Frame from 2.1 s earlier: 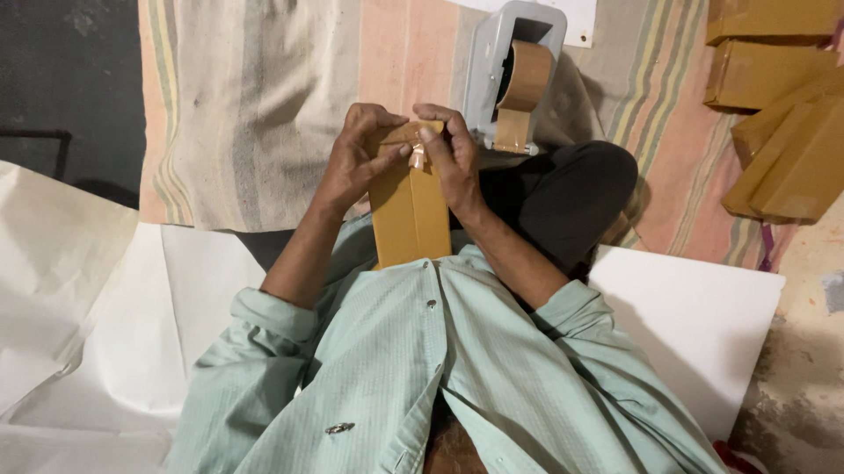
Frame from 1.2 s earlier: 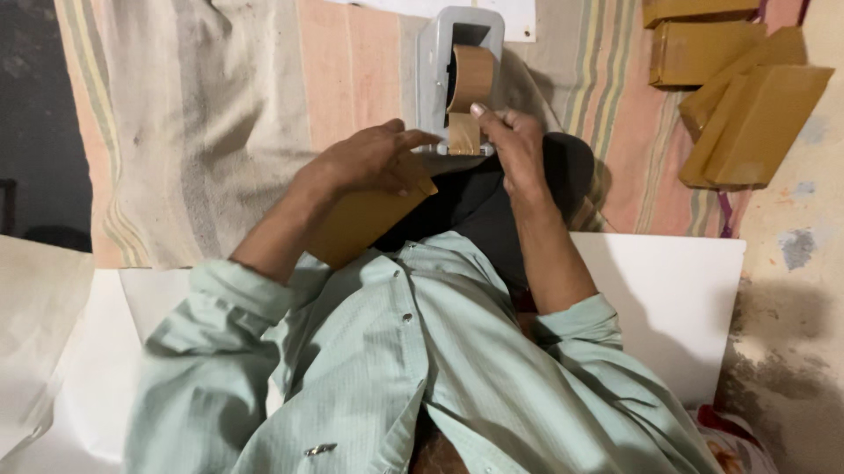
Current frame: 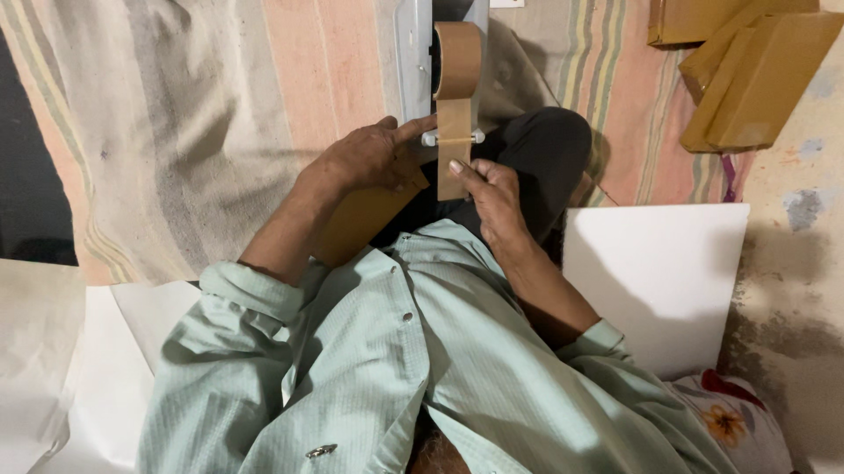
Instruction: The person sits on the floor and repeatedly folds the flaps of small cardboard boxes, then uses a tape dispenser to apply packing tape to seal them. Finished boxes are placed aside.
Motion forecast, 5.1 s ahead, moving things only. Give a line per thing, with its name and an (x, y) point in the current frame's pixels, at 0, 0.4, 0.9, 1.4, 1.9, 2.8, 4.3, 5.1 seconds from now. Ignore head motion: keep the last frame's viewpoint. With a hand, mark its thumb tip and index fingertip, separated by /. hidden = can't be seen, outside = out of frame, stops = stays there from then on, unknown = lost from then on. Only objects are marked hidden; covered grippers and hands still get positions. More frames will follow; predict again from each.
small brown cardboard box: (369, 211) (354, 211) (331, 172) (334, 175) (325, 207) (317, 218) (300, 110) (329, 129)
strip of brown packing tape: (454, 169) (437, 175) (366, 178) (357, 184) (342, 211) hidden hidden hidden
left hand: (395, 192)/(436, 117) (381, 178)/(397, 92) (344, 175)/(268, 144) (343, 195)/(329, 152) (331, 226)/(324, 159) (296, 228)/(285, 163) (321, 171)/(234, 70) (308, 203)/(282, 116)
right hand: (453, 164)/(456, 178) (435, 175)/(445, 186) (360, 165)/(360, 181) (347, 168)/(359, 188) (338, 204)/(335, 198) (307, 209)/(302, 176) (350, 136)/(372, 72) (393, 150)/(369, 70)

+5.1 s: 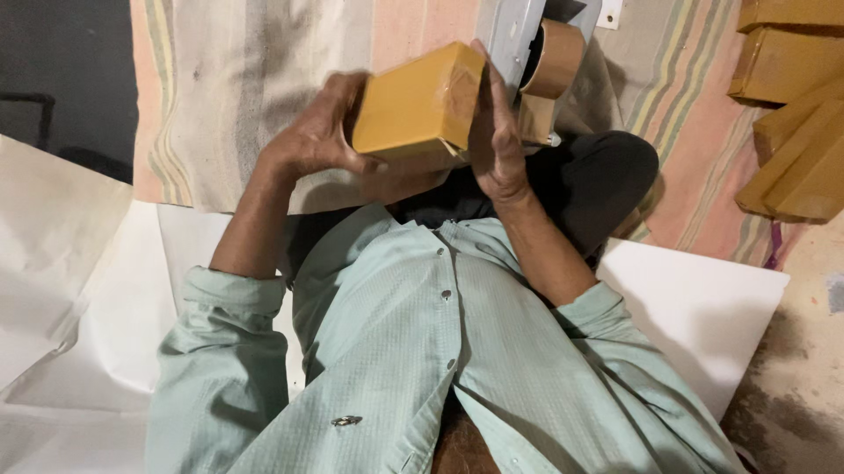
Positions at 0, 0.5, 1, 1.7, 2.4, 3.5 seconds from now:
small brown cardboard box: (415, 105) (411, 147) (417, 157) (417, 162) (411, 143) (391, 56)
left hand: (371, 173)/(365, 81) (390, 101)/(380, 82) (390, 98)/(379, 69) (399, 98)/(383, 87) (411, 84)/(376, 44) (354, 21)/outside
right hand: (484, 142)/(475, 56) (425, 107)/(440, 84) (444, 92)/(438, 67) (430, 95)/(425, 88) (435, 78)/(431, 62) (408, 65)/(447, 10)

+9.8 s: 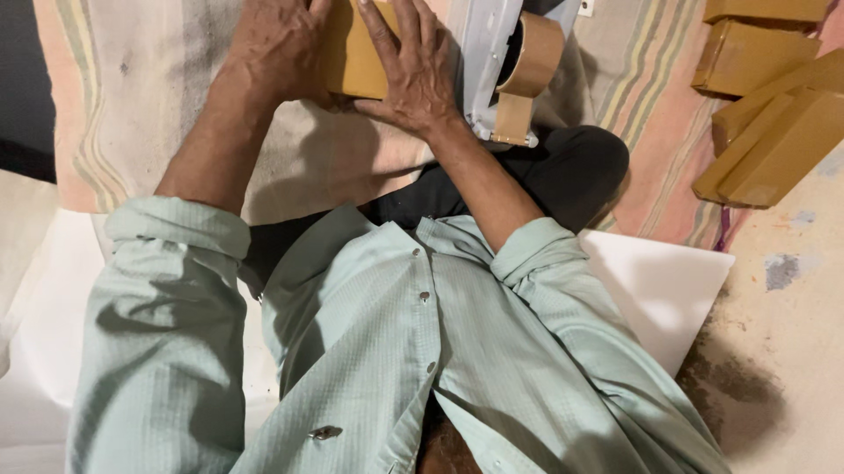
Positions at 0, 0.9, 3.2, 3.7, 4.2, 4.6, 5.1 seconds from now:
small brown cardboard box: hidden hidden hidden hidden hidden (330, 40) (415, 109)
right hand: (358, 106)/(364, 5) (358, 121)/outside (374, 162)/(368, 147) (376, 164)/(371, 150) (368, 199)/(367, 179) (448, 156)/(452, 99) (491, 124)/(499, 101)

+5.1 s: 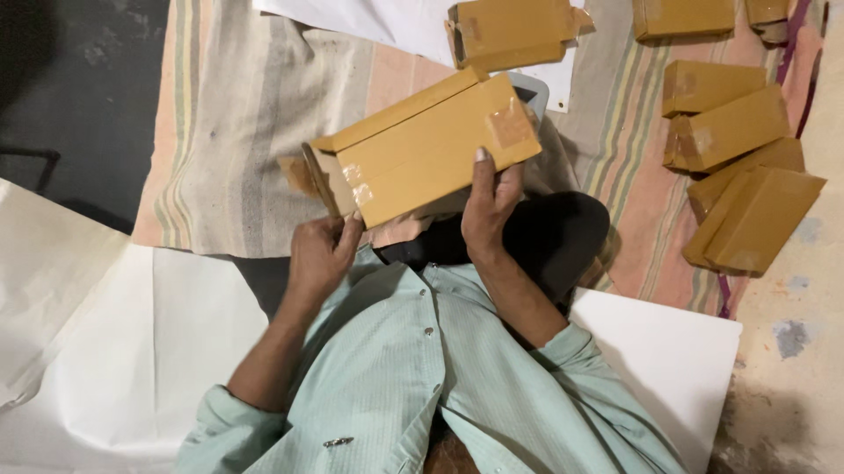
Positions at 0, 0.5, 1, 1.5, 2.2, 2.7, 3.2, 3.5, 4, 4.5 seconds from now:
small brown cardboard box: (425, 147) (401, 160) (396, 191) (392, 200) (391, 203) (391, 208) (393, 213) (392, 215) (391, 220) (390, 164)
left hand: (359, 216)/(351, 249) (421, 192)/(400, 114) (383, 148)/(371, 123) (377, 143)/(378, 158) (380, 139)/(379, 140) (382, 134)/(373, 148) (378, 139)/(374, 159) (380, 144)/(374, 158) (401, 166)/(390, 156) (328, 152)/(294, 117)
right hand: (483, 155)/(489, 140) (446, 173)/(447, 156) (436, 158)/(431, 140) (421, 157)/(418, 161) (439, 165)/(420, 162) (437, 164)/(424, 156) (440, 162)/(415, 165) (438, 165)/(416, 169) (416, 169)/(406, 168) (420, 122)/(425, 91)

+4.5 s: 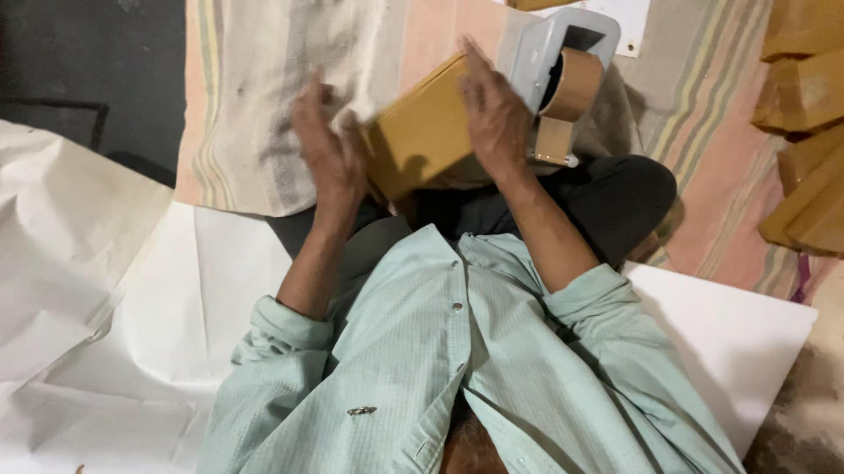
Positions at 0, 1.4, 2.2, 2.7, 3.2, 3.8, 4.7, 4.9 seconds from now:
small brown cardboard box: (422, 129) (396, 108) (420, 107) (422, 112) (437, 112) (443, 113) (420, 113) (428, 111)
left hand: (354, 116)/(318, 77) (338, 68)/(334, 28) (333, 65)/(345, 66) (333, 68)/(346, 58) (380, 91)/(380, 66) (379, 96)/(386, 67) (388, 90)/(385, 76) (403, 99)/(395, 59)
right hand: (456, 80)/(464, 41) (404, 172)/(420, 71) (354, 125)/(364, 64) (359, 133)/(358, 38) (401, 126)/(404, 44) (394, 132)/(408, 32) (473, 165)/(483, 137) (557, 147)/(569, 130)

